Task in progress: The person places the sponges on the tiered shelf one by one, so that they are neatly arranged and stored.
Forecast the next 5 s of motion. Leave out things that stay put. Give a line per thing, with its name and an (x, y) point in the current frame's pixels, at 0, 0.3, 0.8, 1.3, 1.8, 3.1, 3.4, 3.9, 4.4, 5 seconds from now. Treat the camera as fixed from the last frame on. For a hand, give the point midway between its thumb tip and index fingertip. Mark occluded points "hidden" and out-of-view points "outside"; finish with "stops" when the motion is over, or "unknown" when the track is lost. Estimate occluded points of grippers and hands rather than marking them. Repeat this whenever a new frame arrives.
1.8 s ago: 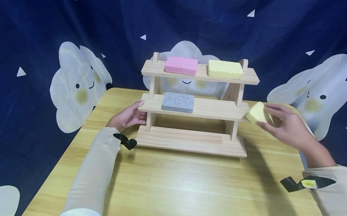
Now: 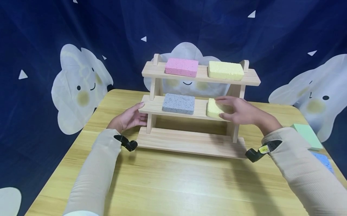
right hand: (217, 108) (215, 107) (214, 106) (218, 104) (232, 102) (275, 119) (283, 123) (308, 131) (314, 139) (311, 146)

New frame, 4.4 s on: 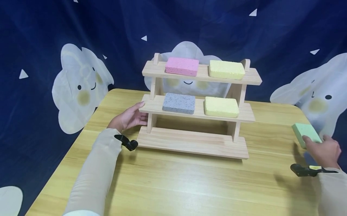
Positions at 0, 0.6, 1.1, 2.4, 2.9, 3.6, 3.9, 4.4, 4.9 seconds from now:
green sponge: (307, 135) (307, 135) hidden (287, 133) (281, 137) (273, 140) (271, 141) (267, 143) (256, 142)
right hand: (316, 139) (312, 146) unknown

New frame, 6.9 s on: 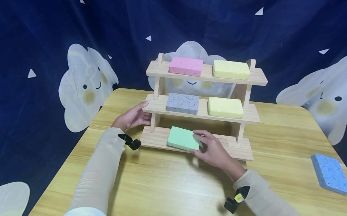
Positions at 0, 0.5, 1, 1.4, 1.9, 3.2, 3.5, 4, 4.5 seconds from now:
right hand: (191, 144) (186, 142) (184, 142) (184, 141) (184, 142) (219, 138) (232, 140) (259, 141) (289, 144)

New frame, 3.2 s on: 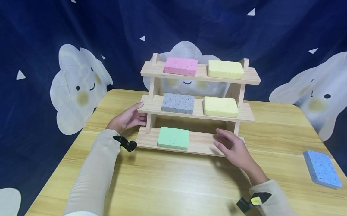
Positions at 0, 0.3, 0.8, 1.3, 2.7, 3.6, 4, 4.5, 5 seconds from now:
blue sponge: (322, 169) (322, 169) (322, 169) (322, 169) (321, 167) (319, 167) (310, 163) (293, 155) (273, 147)
right hand: (215, 137) (228, 139) (254, 139) (282, 141) (333, 172) (329, 176) (320, 170) (302, 160) (280, 152)

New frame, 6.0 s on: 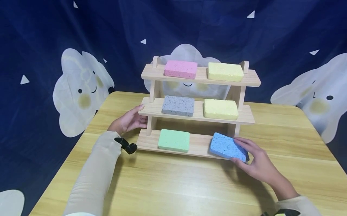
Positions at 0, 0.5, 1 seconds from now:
blue sponge: (228, 148) (219, 147) (213, 145)
right hand: (234, 150) (224, 148) (217, 146)

